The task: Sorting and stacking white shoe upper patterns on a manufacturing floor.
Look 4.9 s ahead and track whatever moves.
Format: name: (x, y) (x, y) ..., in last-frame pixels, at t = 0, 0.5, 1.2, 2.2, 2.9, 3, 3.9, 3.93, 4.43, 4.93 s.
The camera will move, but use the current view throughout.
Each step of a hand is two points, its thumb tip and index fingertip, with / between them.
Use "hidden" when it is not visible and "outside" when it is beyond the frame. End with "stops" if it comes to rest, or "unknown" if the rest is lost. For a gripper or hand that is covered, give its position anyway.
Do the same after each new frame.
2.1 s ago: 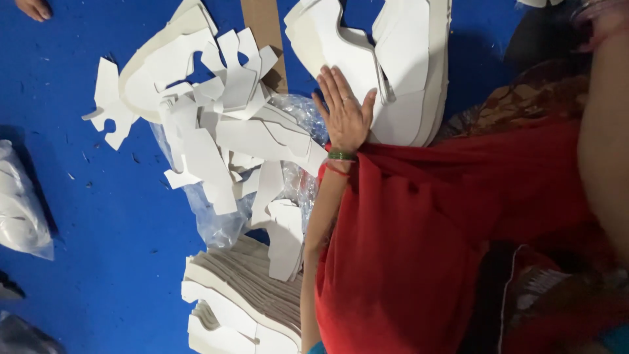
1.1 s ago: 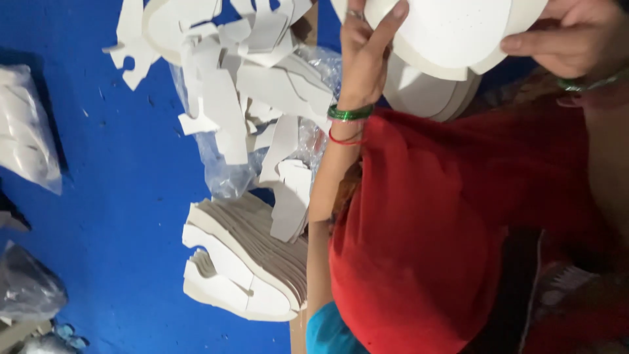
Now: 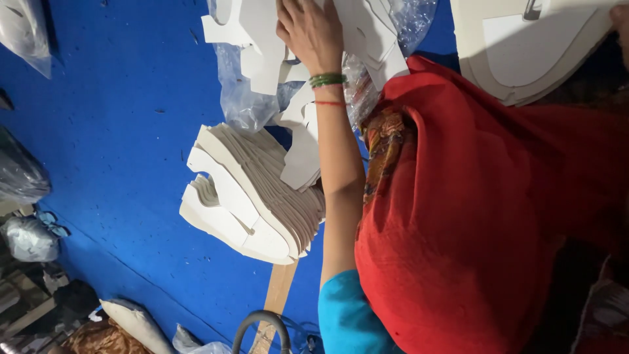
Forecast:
white curved pattern piece: hidden (342, 9) (284, 58) outside outside outside (583, 4) (583, 4) (576, 3) (578, 3)
left hand: outside outside (304, 74)/(284, 58) (367, 39)/outside (558, 51)/(567, 8) (542, 59)/(551, 18) (523, 72)/(542, 49) (523, 72)/(542, 49) (520, 73)/(538, 49) (521, 69)/(538, 46)

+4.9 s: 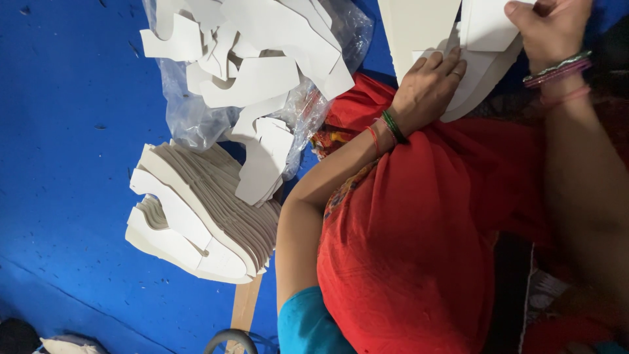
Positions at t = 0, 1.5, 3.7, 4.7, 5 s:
white curved pattern piece: (488, 24) (478, 14) hidden hidden outside
left hand: (450, 81)/(462, 60) (472, 95)/(479, 44) (476, 90)/(481, 26) (467, 85)/(470, 21) (466, 85)/(469, 23)
right hand: (511, 4)/(517, 11) outside unknown

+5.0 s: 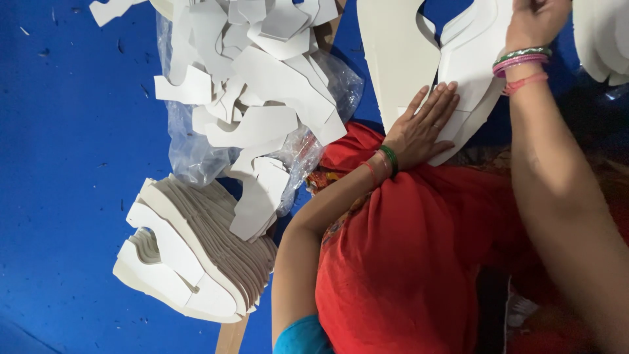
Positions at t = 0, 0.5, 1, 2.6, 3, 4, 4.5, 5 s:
white curved pattern piece: (476, 49) (469, 41) (476, 96) stops
white curved pattern piece: (283, 84) (283, 84) (283, 84) (309, 101) (287, 97) (439, 148) (513, 116) (409, 97)
white hooked pattern piece: hidden hidden hidden hidden hidden (405, 91) (243, 106) (243, 106)
left hand: (457, 146)/(457, 94) (453, 145)/(454, 95) (456, 145)/(459, 96) (270, 74)/(268, 66) (316, 101)/(298, 85) (351, 104)/(358, 91) (345, 125)/(314, 84) (404, 91)/(395, 86)
right hand: outside/(530, 6) (503, 8)/outside (480, 42)/(502, 4) (500, 96)/(502, 83) (452, 125)/(451, 101) (468, 145)/(462, 100) (530, 108)/(541, 99) (454, 117)/(453, 108)

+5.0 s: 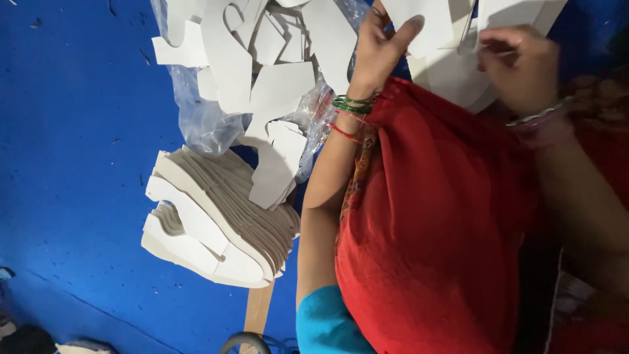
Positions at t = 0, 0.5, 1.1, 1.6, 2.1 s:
white curved pattern piece: (425, 22) (448, 35) (451, 36) (447, 35) (433, 37)
left hand: (419, 20)/(408, 14) (444, 18)/(414, 27) (445, 12)/(428, 14) (453, 5)/(429, 6) (444, 2)/outside
right hand: (482, 50)/(482, 38) (465, 70)/(466, 58) (465, 69)/(471, 54) (463, 67)/(456, 51) (461, 67)/(456, 51)

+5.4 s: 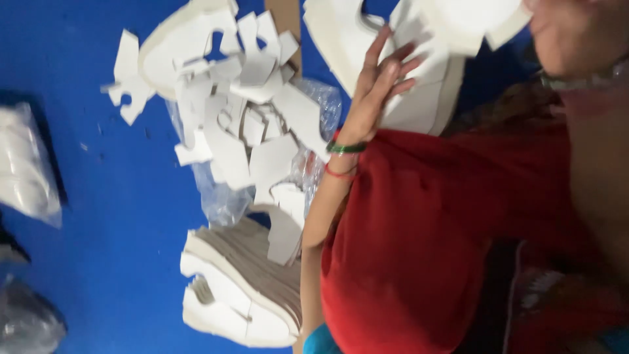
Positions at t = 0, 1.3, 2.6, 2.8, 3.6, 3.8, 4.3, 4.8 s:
white curved pattern piece: (300, 113) (305, 109) (385, 91) (388, 91) (386, 83) (385, 75) stops
left hand: (390, 68)/(391, 36) (286, 101)/(281, 88) (367, 80)/(363, 83) (369, 79)/(366, 83) (374, 65)/(362, 71) (372, 52)/(360, 60) (368, 45)/(355, 41) (358, 24)/(340, 25)
right hand: (528, 36)/(525, 19) (471, 67)/(478, 55) (411, 117)/(406, 107) (412, 115)/(409, 106) (412, 104)/(402, 95) stops

